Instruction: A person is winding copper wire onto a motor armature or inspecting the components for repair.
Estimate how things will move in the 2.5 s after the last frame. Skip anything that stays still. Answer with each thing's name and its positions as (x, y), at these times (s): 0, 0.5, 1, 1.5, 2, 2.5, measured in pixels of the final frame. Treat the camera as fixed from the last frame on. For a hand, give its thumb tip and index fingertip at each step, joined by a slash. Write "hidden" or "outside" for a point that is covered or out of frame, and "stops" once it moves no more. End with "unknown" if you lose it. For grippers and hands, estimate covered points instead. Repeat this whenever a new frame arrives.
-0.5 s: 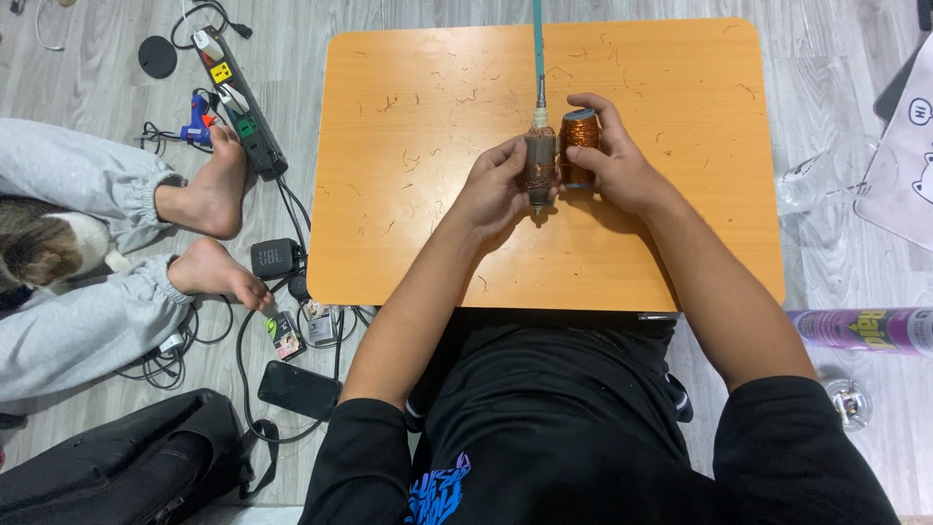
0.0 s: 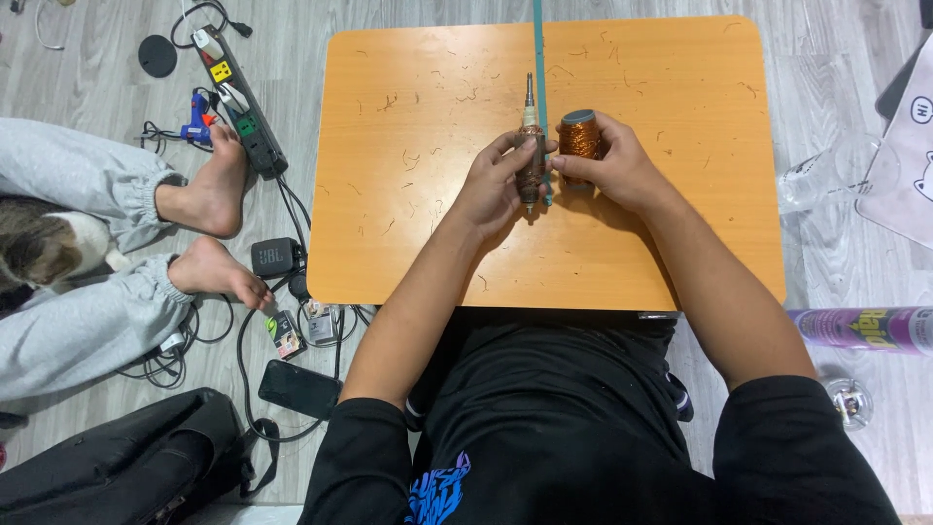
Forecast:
right hand: (550, 172)/(559, 129) (554, 166)/(569, 128) (552, 165)/(571, 124) (562, 152)/(561, 126) (554, 154)/(565, 135) (556, 157)/(557, 134)

